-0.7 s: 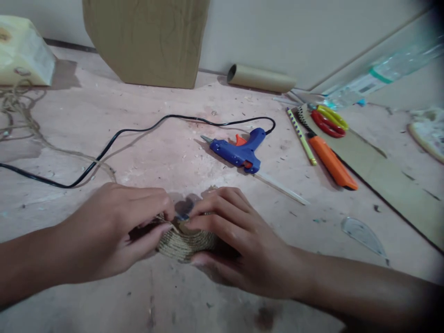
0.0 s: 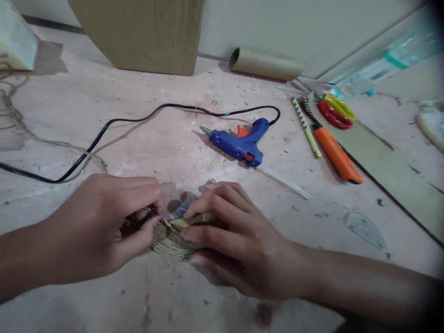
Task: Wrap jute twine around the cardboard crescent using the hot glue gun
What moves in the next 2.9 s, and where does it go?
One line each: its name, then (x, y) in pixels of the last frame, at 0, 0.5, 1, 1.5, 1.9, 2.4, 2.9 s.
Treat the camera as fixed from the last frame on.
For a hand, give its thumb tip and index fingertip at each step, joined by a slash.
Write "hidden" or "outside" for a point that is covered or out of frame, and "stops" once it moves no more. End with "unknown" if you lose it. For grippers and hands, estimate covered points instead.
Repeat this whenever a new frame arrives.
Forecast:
twine-covered cardboard crescent: (175, 240) (175, 240) (175, 242) (175, 244) (178, 243) (180, 242) (196, 236)
jute twine: (55, 143) (59, 142) (57, 144) (54, 144) (58, 144) (55, 144) (44, 142)
left hand: (153, 208)/(152, 224) (153, 208)/(148, 227) (154, 207)/(150, 225) (154, 208)/(149, 227) (153, 208)/(149, 225) (156, 214)/(152, 230) (162, 209)/(155, 231)
right hand: (189, 253)/(185, 239) (189, 254)/(182, 239) (178, 244)/(180, 231) (182, 230)/(186, 242) (187, 223)/(188, 238) (186, 225)/(189, 237) (303, 112)/(292, 115)

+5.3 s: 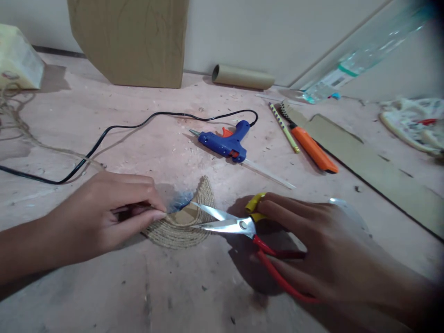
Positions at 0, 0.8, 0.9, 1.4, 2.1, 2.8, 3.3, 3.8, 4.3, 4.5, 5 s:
twine-covered cardboard crescent: (187, 231) (188, 236) (188, 237) (187, 232) (186, 234) (185, 222) (188, 218) (186, 229) (175, 235) stops
red and yellow scissors: (248, 228) (217, 228) (216, 227) (212, 227) (209, 226) (247, 202) (270, 165) (294, 128) stops
jute twine: (55, 150) (56, 150) (57, 150) (62, 152) (68, 154) (69, 156) (53, 147) (60, 148) (64, 148) (69, 145) (75, 148)
left hand: (162, 204)/(156, 221) (161, 209)/(150, 224) (161, 209)/(148, 223) (164, 207)/(153, 216) (163, 205)/(152, 220) (161, 202)/(147, 216) (149, 199)/(154, 203) (152, 206)/(151, 217) (151, 206)/(154, 220) (155, 204)/(153, 223) (158, 210)/(147, 226)
right hand: (251, 239)/(240, 221) (229, 232)/(242, 238) (231, 230)/(242, 238) (222, 230)/(233, 233) (218, 227)/(234, 235) (246, 215)/(257, 213) unknown

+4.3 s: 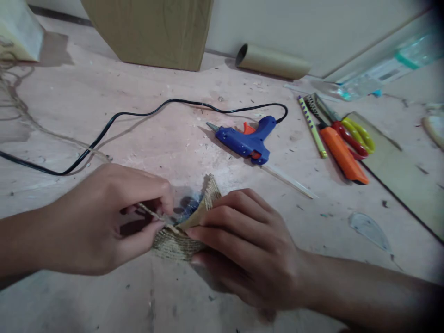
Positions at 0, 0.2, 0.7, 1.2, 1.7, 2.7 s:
twine-covered cardboard crescent: (184, 242) (186, 243) (185, 245) (183, 246) (182, 248) (176, 250)
jute twine: (61, 138) (67, 134) (75, 138) (72, 138) (70, 138) (67, 139)
left hand: (160, 209)/(162, 224) (164, 207)/(160, 228) (167, 212)/(154, 231) (165, 214)/(152, 234) stops
right hand: (191, 248)/(189, 236) (195, 251)/(191, 238) (196, 251)/(190, 240) (198, 250)/(186, 241) (197, 252)/(179, 238) (196, 256)/(170, 235)

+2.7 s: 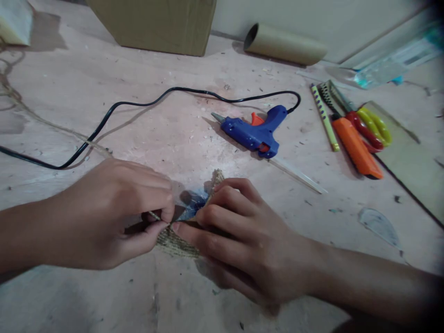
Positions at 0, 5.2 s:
twine-covered cardboard crescent: (180, 246) (178, 234)
jute twine: (62, 130) (44, 124)
right hand: (201, 252)/(174, 231) (203, 239)/(181, 224)

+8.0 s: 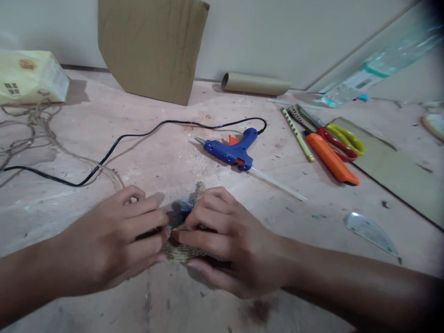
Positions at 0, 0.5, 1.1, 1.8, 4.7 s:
twine-covered cardboard crescent: (182, 251) (180, 251) (181, 252) (196, 251) (91, 189)
red and yellow scissors: (329, 134) (329, 134) (329, 134) (329, 134) (224, 202)
left hand: (166, 243)/(158, 251) (171, 248)/(169, 243) (172, 249)/(162, 245) (164, 246)/(164, 246) (153, 192)/(162, 201)
right hand: (185, 260)/(174, 241) (187, 262)/(176, 239) (189, 269)/(181, 244) (195, 256)/(179, 224) (236, 222)/(207, 197)

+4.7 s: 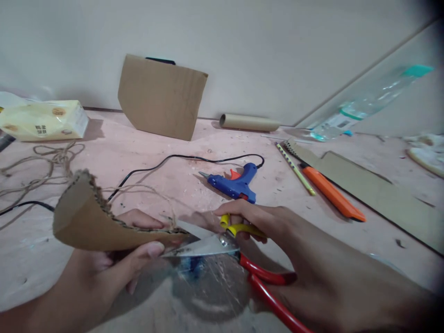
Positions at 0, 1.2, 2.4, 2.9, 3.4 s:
twine-covered cardboard crescent: (97, 227) (93, 244) (83, 240) (119, 273) (150, 301)
red and yellow scissors: (230, 244) (220, 262) (220, 271) (285, 161) (325, 161)
left hand: (161, 234)/(168, 241) (174, 278)/(175, 274) (179, 278)/(157, 289) unknown
right hand: (245, 268)/(214, 240) (220, 275)/(209, 233) (215, 291)/(209, 246) (259, 166)/(275, 149) (339, 146)/(355, 144)

